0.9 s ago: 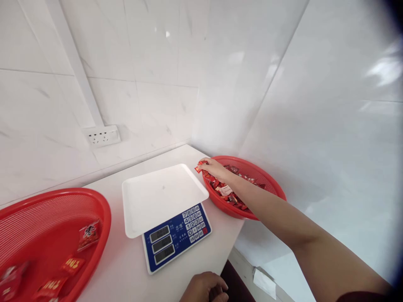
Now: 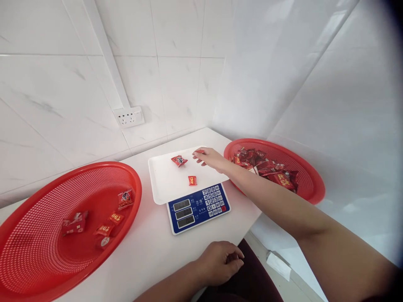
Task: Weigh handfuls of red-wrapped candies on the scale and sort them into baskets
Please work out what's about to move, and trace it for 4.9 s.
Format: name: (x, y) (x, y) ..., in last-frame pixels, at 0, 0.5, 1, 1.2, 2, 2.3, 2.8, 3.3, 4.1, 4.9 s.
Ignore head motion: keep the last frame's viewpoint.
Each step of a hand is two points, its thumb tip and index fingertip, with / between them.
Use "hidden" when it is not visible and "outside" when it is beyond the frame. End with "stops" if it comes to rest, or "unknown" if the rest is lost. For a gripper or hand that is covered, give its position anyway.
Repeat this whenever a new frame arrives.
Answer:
white candy packet with dark red label: (249, 173) (249, 173) (246, 172) (244, 174) (218, 158) (212, 160) (201, 174) stops
square red packet with yellow characters: (284, 180) (284, 180) (284, 180) (284, 180) (284, 180) (284, 180) (284, 180) (284, 180) (257, 157) (194, 157)
left hand: (242, 264)/(246, 259) (241, 263)/(246, 259) (241, 261)/(245, 258) (240, 260)/(245, 258) (240, 261)/(245, 257) (241, 261)/(245, 258) (240, 261)/(245, 257) (238, 256)/(243, 256) stops
right hand: (194, 153)/(192, 156) (184, 161)/(177, 161) (247, 174)/(242, 165) (248, 178)/(241, 169) (212, 150)/(214, 156) (205, 152)/(209, 158) (207, 151)/(210, 155) (263, 162)/(264, 151) (252, 154)/(251, 148) (263, 190)/(250, 178)

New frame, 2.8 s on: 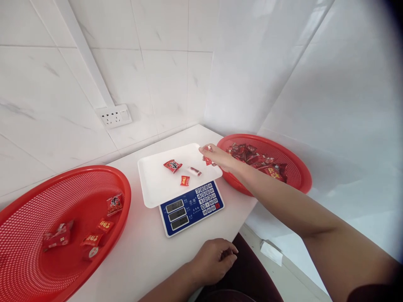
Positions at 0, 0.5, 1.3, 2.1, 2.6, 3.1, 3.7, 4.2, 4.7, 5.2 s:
square red packet with yellow characters: (274, 174) (274, 174) (248, 153) (187, 156) stops
red candy packet with white flower print: hidden hidden hidden hidden hidden hidden hidden hidden (231, 157) (225, 144)
right hand: (199, 149)/(202, 153) (254, 157)/(255, 146) (243, 150)/(243, 144) (256, 185)/(242, 174) (248, 168)/(239, 163) (228, 174)/(225, 167) (238, 175)/(230, 166) (238, 168)/(231, 164) (231, 165)/(228, 159) (219, 151)/(219, 144)

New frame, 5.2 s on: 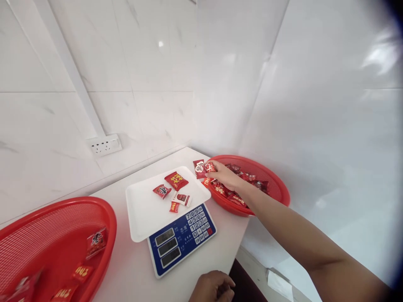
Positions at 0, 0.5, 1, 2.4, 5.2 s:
red candy with white oval label: (199, 168) (191, 189) stops
small orange-red candy: (207, 182) (200, 186) (200, 197) stops
red candy packet with white flower print: (210, 168) (200, 172) (187, 171) (224, 244) (211, 260)
left hand: (231, 294)/(235, 287) (231, 294)/(234, 288) (231, 294)/(235, 289) (219, 266)/(219, 265) (188, 222)/(190, 211)
right hand: (205, 174)/(204, 167) (196, 179)/(195, 172) (181, 175)/(181, 169) (218, 244)/(217, 235) (217, 262)/(212, 261)

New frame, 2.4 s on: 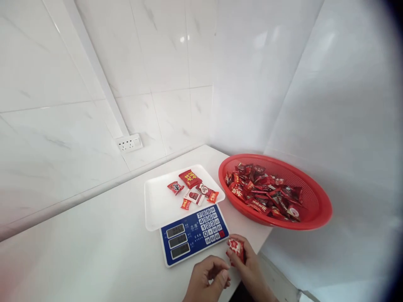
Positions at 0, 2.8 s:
red candy packet with white flower print: (236, 248) (219, 261)
left hand: (225, 269)/(228, 268) (194, 219)/(198, 209)
right hand: (228, 247)/(229, 237) (224, 264)/(220, 262)

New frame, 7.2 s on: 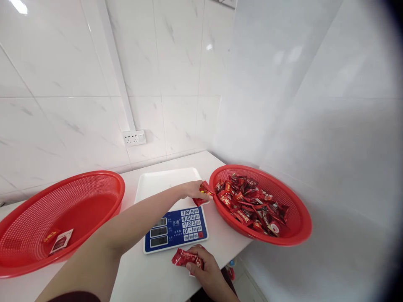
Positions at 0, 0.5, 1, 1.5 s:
square red packet with yellow characters: (205, 189) (206, 190) (195, 181) (109, 185)
left hand: (214, 200)/(207, 191) (212, 204)/(209, 189) (198, 192)/(197, 180) (115, 188)/(113, 174)

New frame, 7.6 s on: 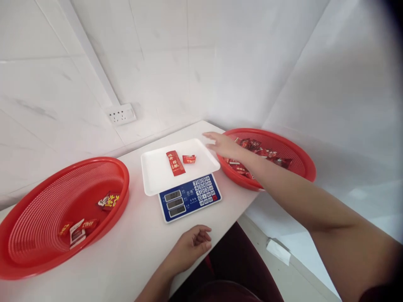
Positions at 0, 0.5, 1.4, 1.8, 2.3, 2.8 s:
small red candy with white label: (196, 156) (188, 159) stops
red and white patterned candy packet: hidden hidden (260, 146) (262, 141) (208, 144) (198, 155)
dark red candy with gold print: hidden hidden hidden (272, 155) (224, 159) (205, 225)
left hand: (212, 245)/(212, 233) (211, 247)/(212, 235) (211, 243)/(212, 233) (213, 242)/(213, 234) (211, 245)/(213, 234) (206, 236)/(210, 228)
right hand: (208, 146)/(202, 136) (259, 168)/(255, 162) (259, 150)/(262, 147) (264, 140)/(264, 142) (214, 145)/(212, 143) (199, 205)/(193, 199)

